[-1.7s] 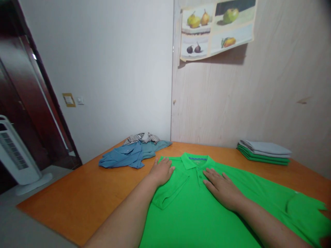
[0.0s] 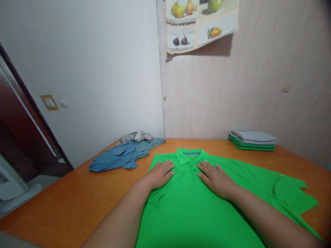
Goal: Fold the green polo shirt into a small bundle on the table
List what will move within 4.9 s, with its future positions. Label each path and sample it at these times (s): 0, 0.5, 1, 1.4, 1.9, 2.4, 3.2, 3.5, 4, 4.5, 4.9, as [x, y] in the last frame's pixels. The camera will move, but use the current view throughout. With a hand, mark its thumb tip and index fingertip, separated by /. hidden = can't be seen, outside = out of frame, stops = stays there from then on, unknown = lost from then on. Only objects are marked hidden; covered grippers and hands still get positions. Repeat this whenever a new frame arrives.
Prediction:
green polo shirt: [198, 205] [198, 206] [198, 205] [198, 206] [199, 209] [200, 215] [203, 213] [202, 215] [202, 214] [200, 211] [202, 210]
left hand: [173, 173]/[175, 166] [178, 176]/[183, 170] [179, 177]/[184, 171] unknown

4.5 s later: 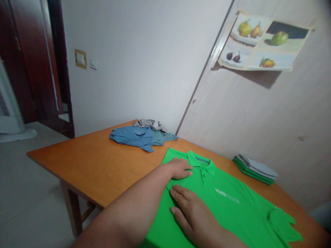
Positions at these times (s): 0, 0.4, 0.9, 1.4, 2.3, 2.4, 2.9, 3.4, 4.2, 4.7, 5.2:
green polo shirt: [207, 208] [206, 208] [206, 206] [205, 207] [206, 210] [206, 209] [205, 206] [203, 204] [202, 201] [199, 195] [199, 194]
left hand: [192, 175]/[193, 169] [185, 163]/[186, 162] [186, 168]/[184, 164] [185, 168]/[184, 164] [185, 169]/[184, 164] [185, 168]/[184, 164] [185, 168]/[185, 164] [185, 168]/[184, 164] [182, 160]/[181, 157] [184, 153]/[182, 156] [184, 154]/[183, 155]
right hand: [173, 212]/[169, 192] [187, 184]/[182, 177] [186, 181]/[187, 171] [185, 182]/[188, 172] [175, 206]/[172, 187] [173, 210]/[169, 187] [179, 201]/[175, 185] [193, 184]/[192, 175] stops

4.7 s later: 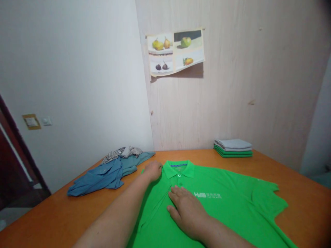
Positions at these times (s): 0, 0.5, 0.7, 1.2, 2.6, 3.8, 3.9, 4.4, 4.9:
green polo shirt: [186, 211] [186, 210] [185, 211] [187, 211] [188, 227] [187, 226] [187, 229] [184, 237] [184, 235]
left hand: [161, 169]/[162, 172] [162, 171]/[163, 171] [163, 171]/[163, 170] [167, 175]/[163, 168] [163, 174]/[159, 170] [171, 194]/[174, 186] [168, 190]/[171, 183] [156, 201]/[158, 191] [156, 203]/[157, 189]

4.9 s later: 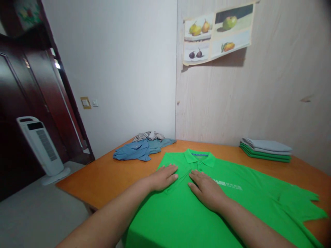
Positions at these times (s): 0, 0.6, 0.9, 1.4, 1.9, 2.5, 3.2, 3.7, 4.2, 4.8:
green polo shirt: [200, 205] [199, 204] [199, 202] [199, 198] [200, 197] [199, 195] [199, 195] [200, 195] [201, 197] [200, 199]
left hand: [178, 176]/[178, 168] [173, 177]/[172, 169] [182, 169]/[182, 165] [196, 172]/[191, 165] [197, 170]/[192, 164] [206, 183]/[204, 170] stops
right hand: [189, 184]/[188, 175] [189, 184]/[188, 174] [189, 184]/[188, 174] [190, 184]/[187, 174] [192, 181]/[186, 173] [209, 174]/[211, 167] [212, 170]/[215, 166] [228, 168]/[238, 165] [217, 165]/[226, 161] [286, 167]/[290, 176]

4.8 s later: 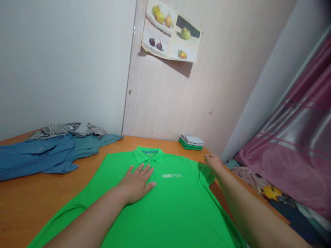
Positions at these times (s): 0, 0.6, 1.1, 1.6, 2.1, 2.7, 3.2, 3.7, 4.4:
right hand: [203, 156]/[204, 162] [204, 166]/[207, 168] [210, 163]/[208, 161] [193, 161]/[189, 151] [207, 177]/[202, 175] [208, 186]/[208, 186] [208, 183]/[205, 182] [196, 185]/[195, 188] [173, 172]/[175, 173]

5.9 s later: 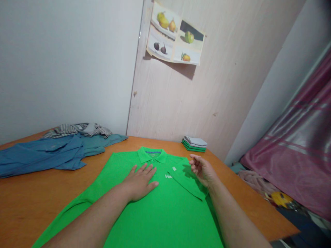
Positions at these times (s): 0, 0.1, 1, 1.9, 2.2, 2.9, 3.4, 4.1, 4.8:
green polo shirt: [149, 201] [149, 202] [149, 203] [149, 203] [150, 201] [149, 198] [149, 198] [151, 183] [152, 176]
right hand: [195, 157]/[191, 157] [200, 155]/[198, 156] [201, 177]/[203, 181] [206, 175]/[207, 178] [198, 168]/[195, 171] [175, 166]/[180, 162] [174, 169]/[180, 162] unknown

